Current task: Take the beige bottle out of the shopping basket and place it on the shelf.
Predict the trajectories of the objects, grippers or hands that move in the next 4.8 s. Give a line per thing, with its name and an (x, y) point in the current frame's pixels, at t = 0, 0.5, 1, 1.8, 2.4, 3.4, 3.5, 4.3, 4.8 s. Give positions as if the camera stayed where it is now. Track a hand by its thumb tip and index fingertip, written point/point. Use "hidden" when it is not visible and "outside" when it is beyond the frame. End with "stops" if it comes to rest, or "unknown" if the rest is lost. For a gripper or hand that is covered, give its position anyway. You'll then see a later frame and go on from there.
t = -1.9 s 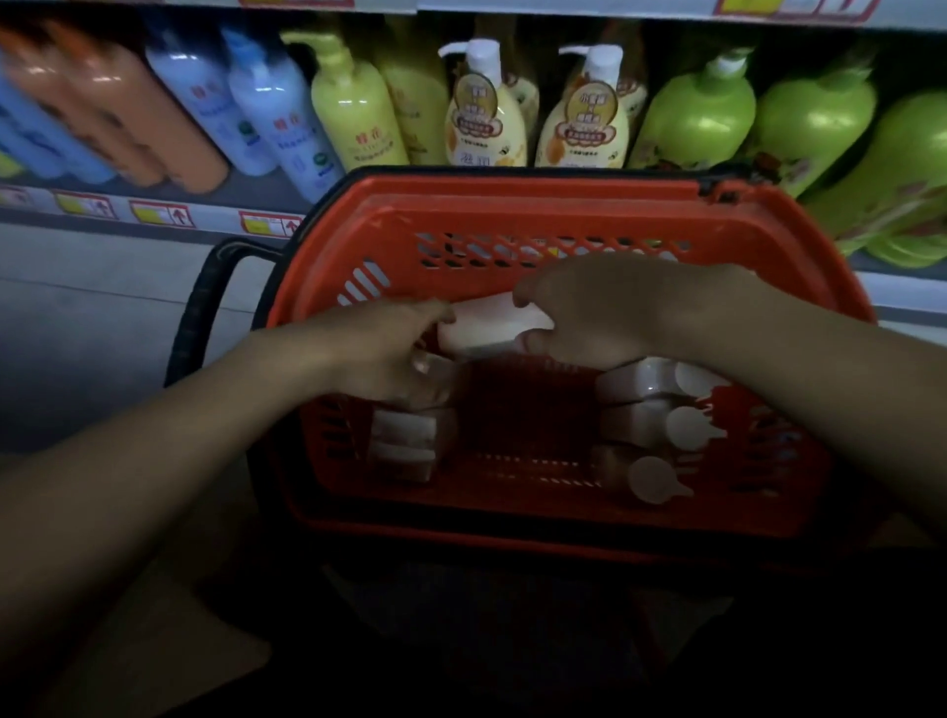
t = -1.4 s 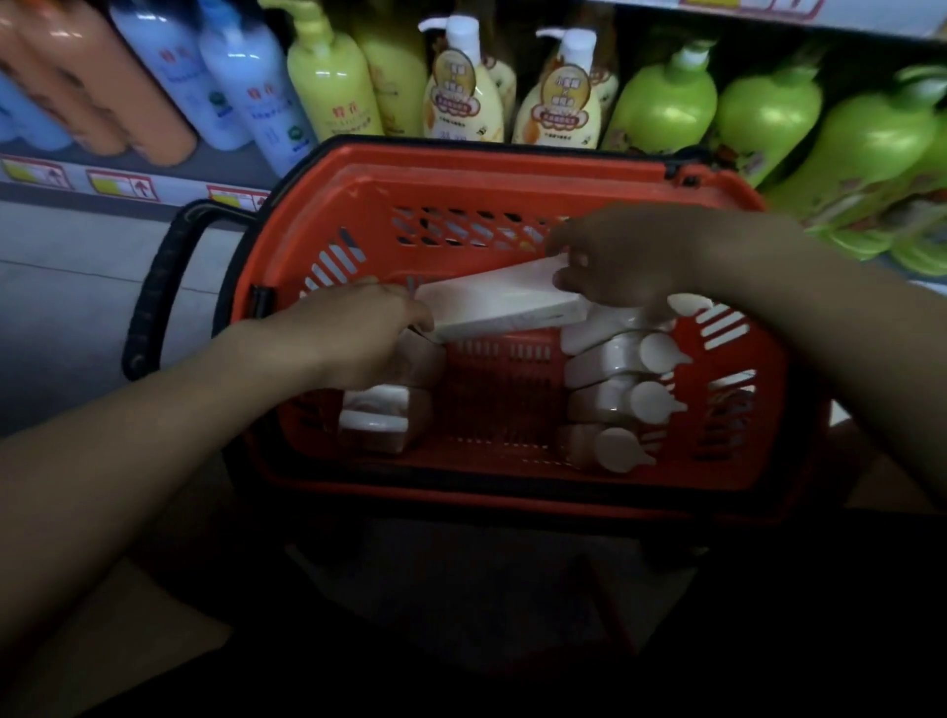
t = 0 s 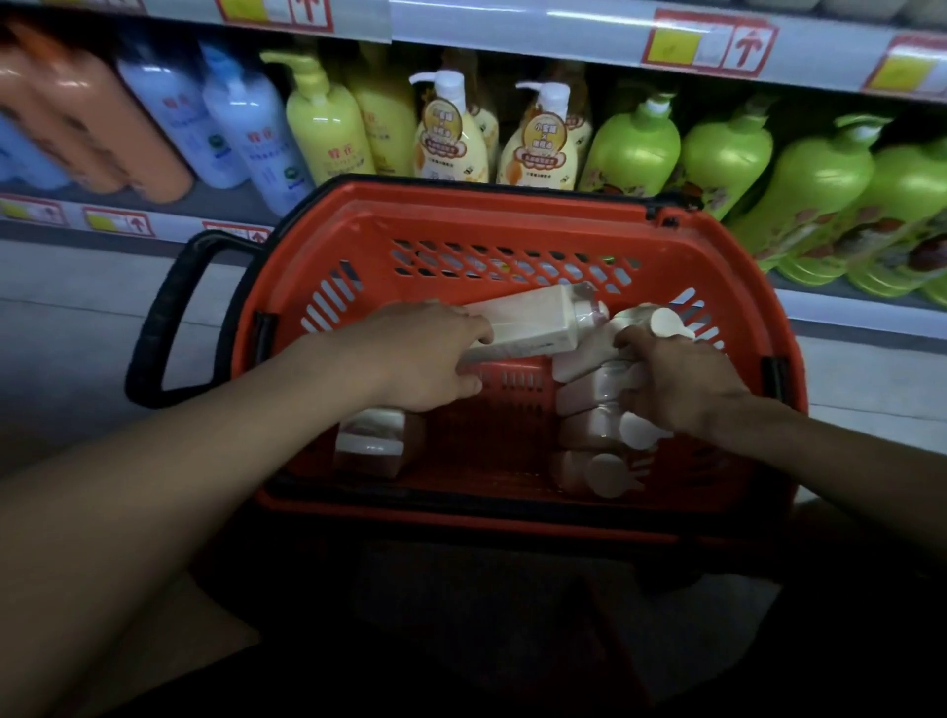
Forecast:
beige pump bottle with round green tag: (599, 388) (598, 390) (596, 393) (591, 386) (594, 345) (453, 99) (461, 97) outside hidden
tall pale rectangular bottle: (521, 324) (499, 325) (495, 335) (514, 342) (537, 326) (519, 370) stops
tall beige rectangular pump bottle: hidden (402, 379) (391, 371) (383, 337) stops
left hand: (487, 378)/(495, 329) (382, 392)/(404, 359) (368, 355)/(376, 346) (487, 376)/(505, 328) (542, 393)/(553, 318) (401, 82)/(488, 66) (418, 100)/(499, 87) outside unknown
right hand: (620, 402)/(620, 349) (541, 388)/(535, 357) (522, 377)/(519, 344) (594, 396)/(604, 364) (561, 300)/(609, 286) (503, 178)/(487, 190) (485, 205)/(468, 176) outside unknown

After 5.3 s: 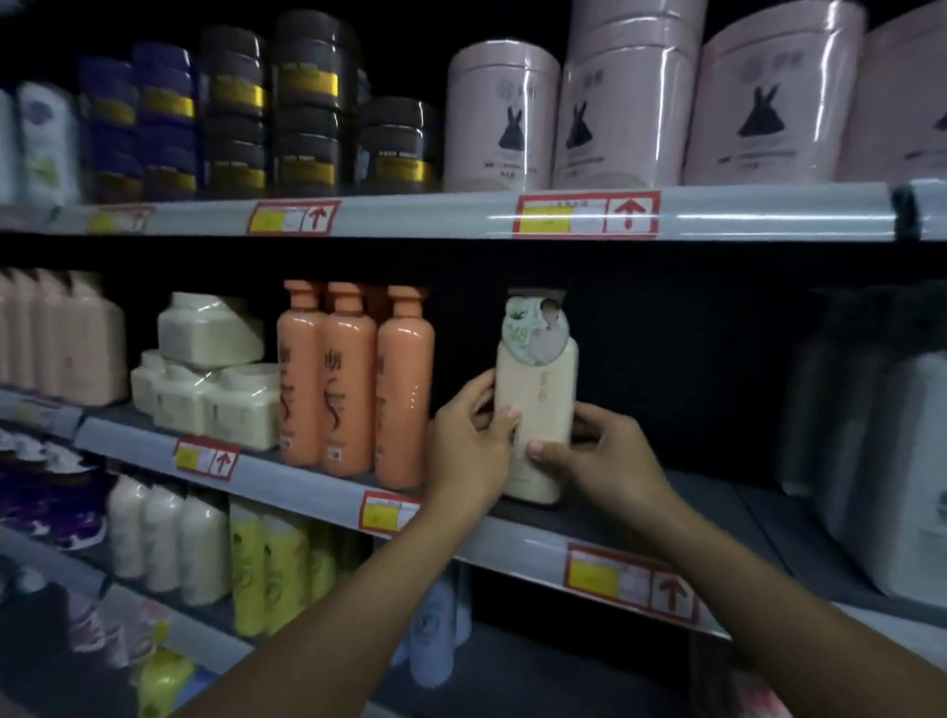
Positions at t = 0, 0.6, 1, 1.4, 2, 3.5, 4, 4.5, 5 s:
beige pump bottle with round green tag: (534, 403) (524, 396) (514, 390) (517, 374) (527, 404) stops
left hand: (510, 411)/(499, 369) (512, 433)/(501, 419) (502, 429)/(491, 420) (541, 413)/(524, 394) outside unknown
right hand: (531, 451)/(545, 415) (518, 437)/(553, 443) (517, 437)/(540, 440) (582, 420)/(600, 424) outside outside outside unknown

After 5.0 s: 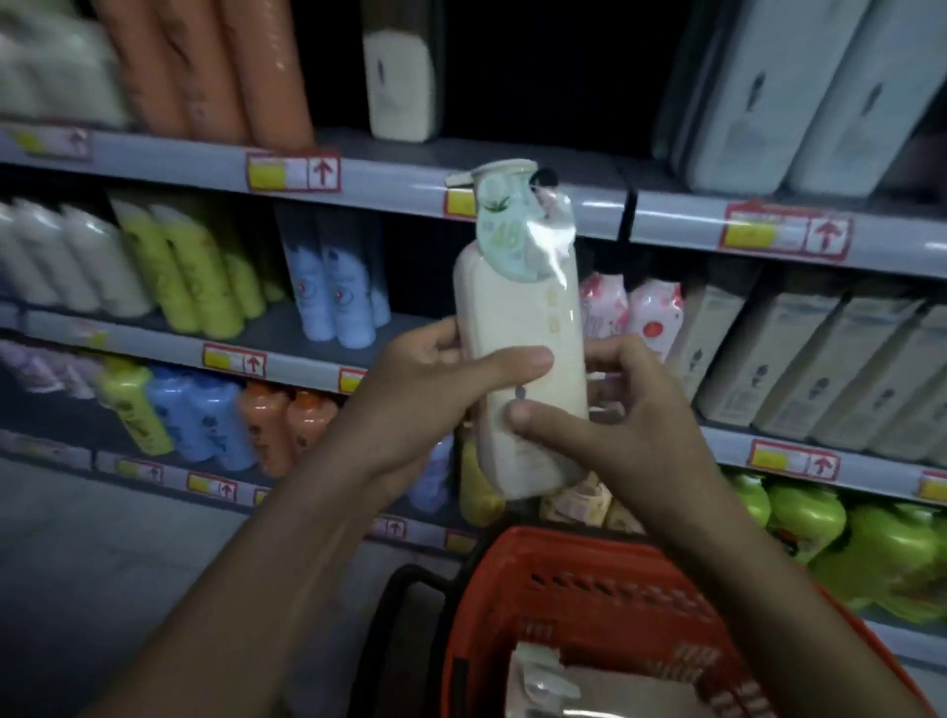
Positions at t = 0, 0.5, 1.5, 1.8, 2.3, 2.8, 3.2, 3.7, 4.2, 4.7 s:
beige pump bottle with round green tag: (521, 340) (459, 131) (389, 66) (383, 69) (376, 80) stops
beige pump bottle with round green tag: outside outside outside outside outside outside outside outside (629, 578) (603, 393)
left hand: (546, 366)/(528, 338) (442, 169)/(414, 108) (375, 73)/(356, 22) (369, 73)/(360, 33) (451, 63)/(425, 20) (718, 555)/(713, 523) outside/(745, 712) outside (652, 577)/(623, 526) (584, 392)/(570, 348)
right hand: (513, 414)/(560, 366) (423, 188)/(454, 116) (382, 131)/(418, 117) (377, 119)/(414, 115) (471, 89)/(487, 90) (845, 540)/(841, 545) outside outside (683, 560)/(691, 556) (600, 506)/(596, 452)

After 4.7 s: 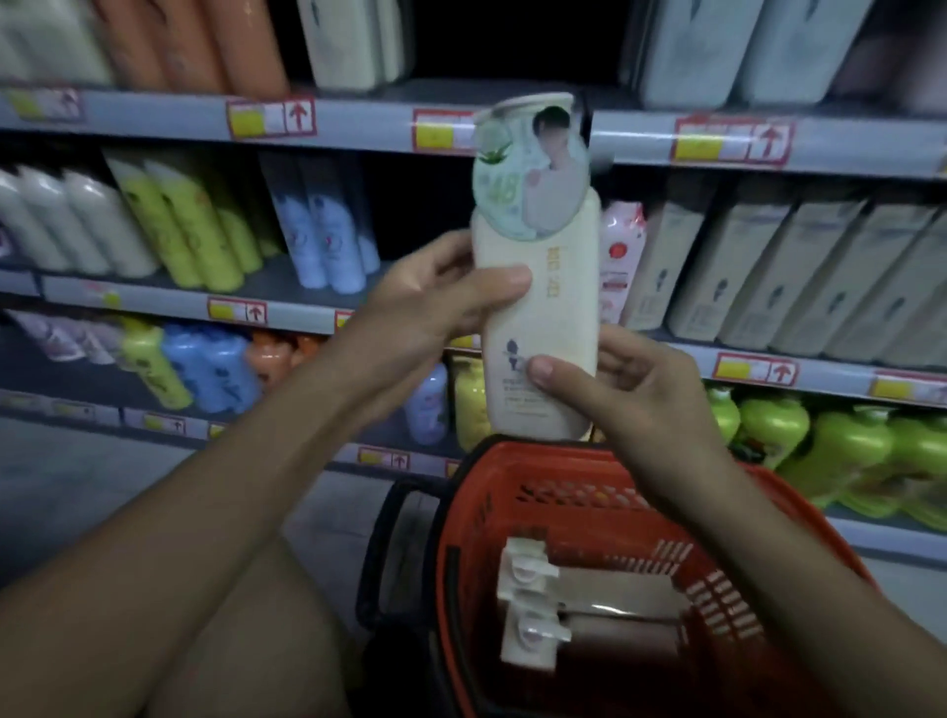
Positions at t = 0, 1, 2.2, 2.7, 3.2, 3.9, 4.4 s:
beige pump bottle with round green tag: (539, 281) outside outside outside outside hidden hidden
left hand: (519, 278)/(516, 251) (435, 2)/outside (449, 60)/(457, 55) (457, 92)/(461, 51) (454, 2)/outside (624, 516)/(628, 490) (579, 539)/(597, 529)
right hand: (537, 372)/(540, 337) outside (475, 59)/(450, 32) (464, 63)/(456, 37) outside (683, 486)/(675, 497) (644, 539)/(638, 544)

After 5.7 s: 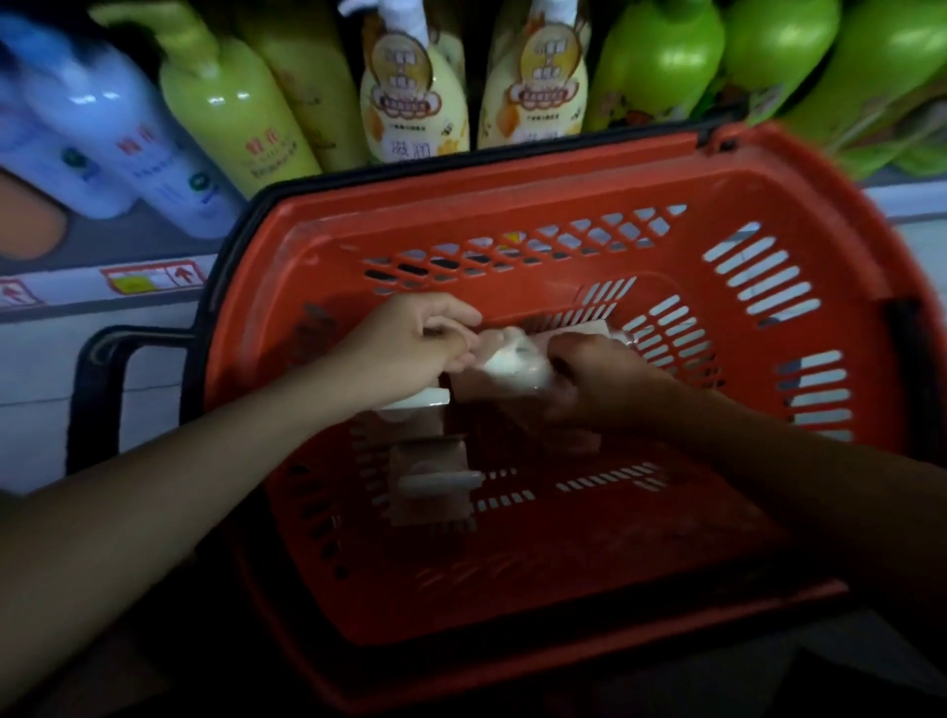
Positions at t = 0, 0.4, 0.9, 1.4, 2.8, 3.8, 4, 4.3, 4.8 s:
beige pump bottle with round green tag: (530, 382) (581, 323) (394, 409) (415, 302) hidden hidden hidden hidden hidden
left hand: (457, 341)/(477, 322) (513, 296)/(528, 266) unknown
right hand: (534, 409)/(541, 368) (616, 338)/(580, 298) (398, 389)/(463, 353) (427, 316)/(478, 292) unknown

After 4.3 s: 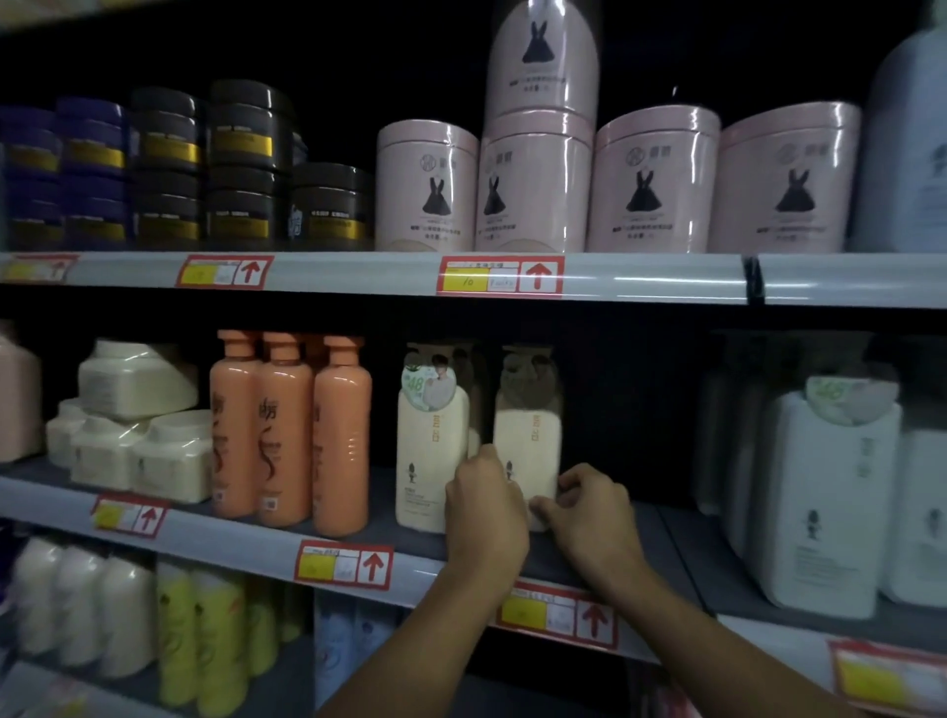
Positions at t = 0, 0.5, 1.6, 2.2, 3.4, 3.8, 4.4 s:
left hand: (508, 476)/(504, 463) (517, 487)/(518, 459) outside outside outside outside outside
right hand: (537, 495)/(557, 486) (557, 453)/(574, 439) outside outside outside outside outside

